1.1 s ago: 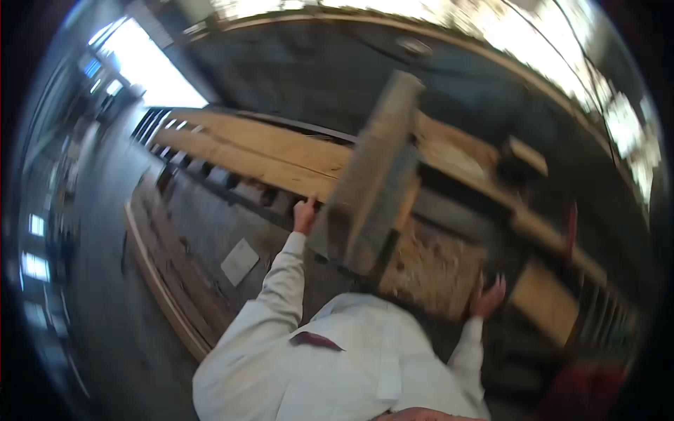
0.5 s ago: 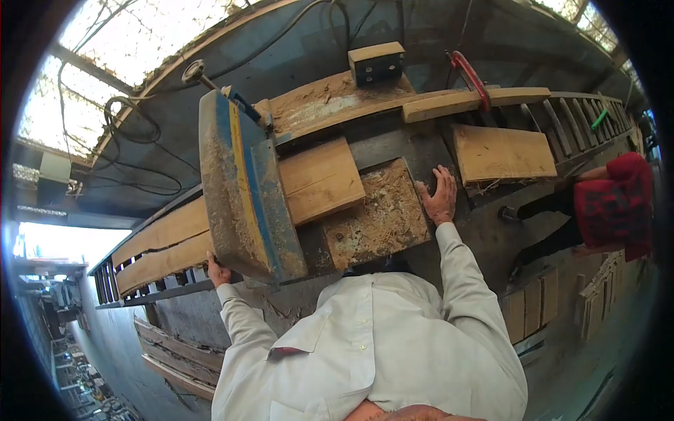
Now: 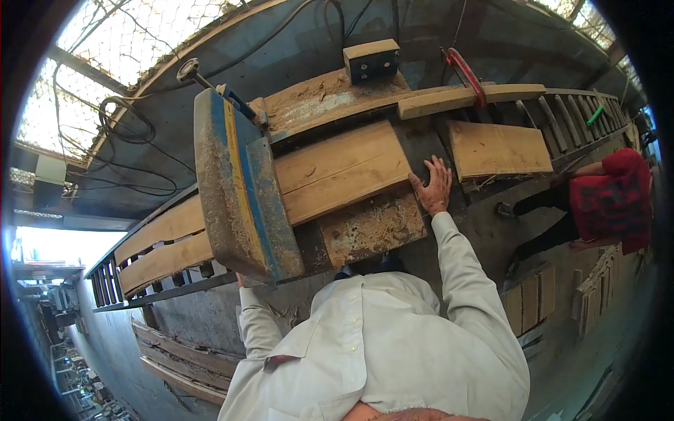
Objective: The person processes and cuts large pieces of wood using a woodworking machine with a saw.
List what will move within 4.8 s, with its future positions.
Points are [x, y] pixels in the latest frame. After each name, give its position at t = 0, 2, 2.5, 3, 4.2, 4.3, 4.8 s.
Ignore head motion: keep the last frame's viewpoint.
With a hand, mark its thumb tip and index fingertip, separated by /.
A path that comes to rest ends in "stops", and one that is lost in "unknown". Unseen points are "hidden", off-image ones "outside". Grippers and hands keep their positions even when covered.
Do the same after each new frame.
long split wooden plank: [196, 229] [198, 227] [193, 231] hidden [223, 222] [220, 216] [186, 227]
left hand: [251, 255]/[253, 255] [217, 249]/[225, 256] [215, 249]/[226, 262] unknown

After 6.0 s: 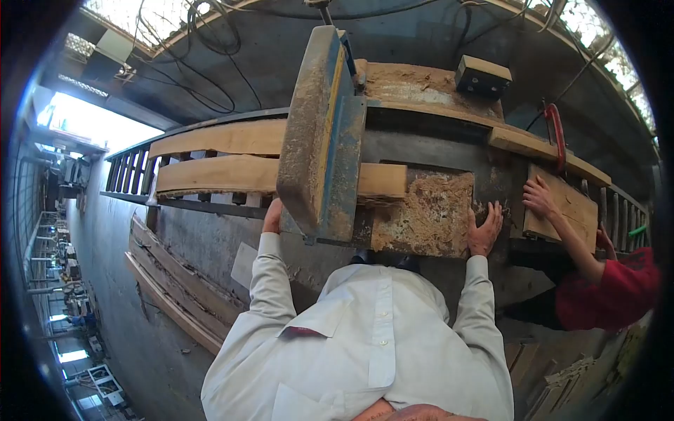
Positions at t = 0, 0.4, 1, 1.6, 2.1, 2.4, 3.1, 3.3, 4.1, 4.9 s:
long split wooden plank: [237, 137] [237, 137] [237, 137] [237, 137] [237, 137] [237, 137] [252, 139] [285, 139] [370, 141] [293, 130]
bark-edged wooden plank: [258, 175] [259, 174] [225, 182] [206, 206] [188, 197] [165, 189] stops
left hand: [282, 193]/[287, 193] [260, 192]/[271, 197] [233, 196]/[236, 199] [219, 215]/[219, 228] [214, 215]/[220, 220] [180, 202]/[180, 211] [252, 148]/[256, 151] [296, 162]/[295, 162] [257, 142]/[260, 143] [257, 142]/[261, 142]
right hand: [473, 211]/[492, 202] [473, 210]/[490, 202] [474, 213]/[490, 204] [471, 211]/[488, 203] [473, 210]/[490, 204] [473, 209]/[491, 203] [474, 210]/[492, 202] [474, 210]/[492, 202] [480, 178]/[496, 175] [483, 169]/[492, 167]

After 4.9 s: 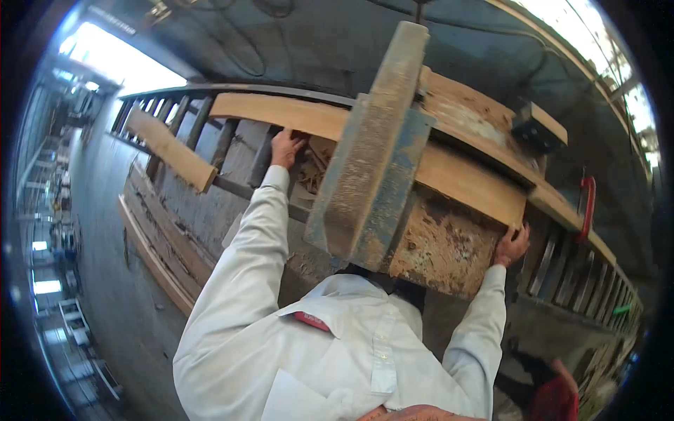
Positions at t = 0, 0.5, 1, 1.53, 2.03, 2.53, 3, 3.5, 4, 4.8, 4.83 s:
long split wooden plank: [335, 124] [336, 124] [337, 128] [415, 165] [413, 166] [413, 165] [402, 158] [409, 160] [423, 166] [414, 163] [414, 164]
left hand: [290, 125]/[294, 125] [287, 124]/[294, 127] [299, 136]/[299, 133] [294, 149]/[302, 151] [298, 141]/[306, 142] [293, 139]/[298, 137] [290, 135]/[299, 137] [289, 134]/[297, 135] [299, 150]/[297, 136] [316, 143]/[313, 134] [317, 143]/[313, 134]
right hand: [514, 223]/[522, 222] [513, 222]/[522, 223] [509, 234]/[517, 232] [524, 245]/[533, 245] [525, 243]/[532, 245] [522, 238]/[530, 239] unknown

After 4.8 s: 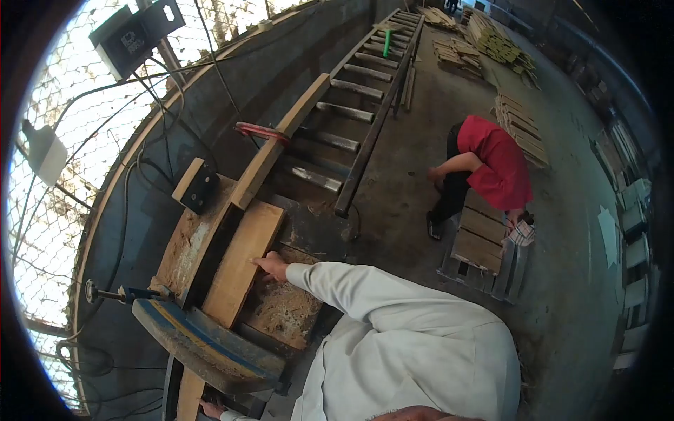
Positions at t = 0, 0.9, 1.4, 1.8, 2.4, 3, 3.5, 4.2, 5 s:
long split wooden plank: [219, 314] [189, 396] [190, 395] [219, 318] [226, 291] [221, 284] [224, 282] [229, 279] [225, 292]
narrow short wooden board: hidden [299, 199] [325, 154] stops
left hand: [202, 383]/[197, 382] [198, 394]/[197, 390] [200, 388]/[201, 386] [216, 391]/[221, 389] [217, 390]/[212, 387] [218, 393]/[214, 391] [222, 403]/[217, 399] [328, 395]/[331, 396] [307, 407]/[310, 406]
right hand: [251, 259]/[256, 261] [326, 174]/[326, 178] [296, 243]/[296, 227] [290, 245]/[291, 227] [272, 241]/[275, 217] [266, 226]/[275, 208] [264, 225]/[273, 208] [262, 228]/[271, 210] [263, 237]/[266, 219]

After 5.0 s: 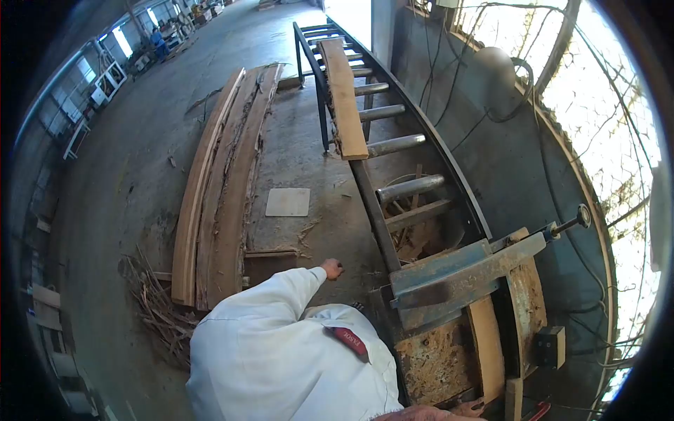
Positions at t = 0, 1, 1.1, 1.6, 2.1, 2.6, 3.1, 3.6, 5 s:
long split wooden plank: [484, 332] [484, 336] [484, 334] [483, 324] [489, 319] [489, 419] outside stops
bark-edged wooden plank: [343, 97] [343, 97] [343, 97] [343, 97] [343, 97] [349, 107] [388, 188] [426, 235] [474, 292]
left hand: [342, 272]/[338, 272] [329, 300]/[325, 300] [339, 295]/[333, 295] [339, 251]/[338, 254] [343, 151]/[342, 158] [353, 158]/[357, 164] [385, 286]/[386, 291] [386, 351]/[386, 348] [434, 211]/[431, 213]
right hand: [484, 399]/[487, 405] [482, 391]/[479, 402] [481, 384]/[478, 396] [471, 378]/[470, 379] [477, 355]/[474, 348] outside [457, 392]/[454, 388] [436, 369]/[434, 368] [485, 394]/[486, 402]

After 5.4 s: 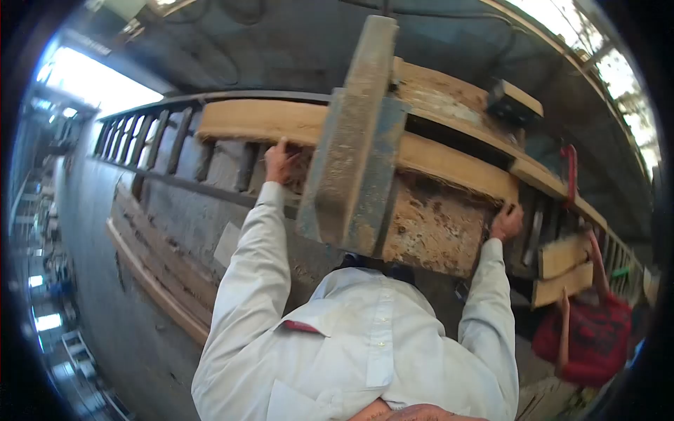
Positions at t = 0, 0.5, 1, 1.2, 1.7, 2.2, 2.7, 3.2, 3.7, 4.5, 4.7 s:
bark-edged wooden plank: [321, 126] [402, 146] [404, 149] [334, 127] [329, 127] [319, 129] [328, 125] [328, 124] [296, 128] [303, 134] [310, 134]
thin strip of bark: hidden hidden hidden hidden hidden [261, 144] [230, 199] [260, 284] [264, 387] hidden hidden
left hand: [289, 144]/[287, 143] [277, 138]/[285, 144] [282, 140]/[287, 147] [282, 138]/[288, 144] [283, 138]/[288, 144] [280, 141]/[282, 150] [235, 194]/[238, 193] [256, 281]/[259, 279] [270, 387]/[274, 382] [294, 282]/[298, 283] [306, 276]/[305, 280]
right hand: [508, 199]/[515, 202] [508, 200]/[519, 203] [508, 199]/[516, 203] [507, 199]/[518, 201] [507, 199]/[519, 201] [507, 198]/[519, 202] [506, 199]/[518, 202] [504, 198]/[511, 203] [456, 192]/[462, 189] [463, 189]/[466, 183] [466, 185]/[466, 182]

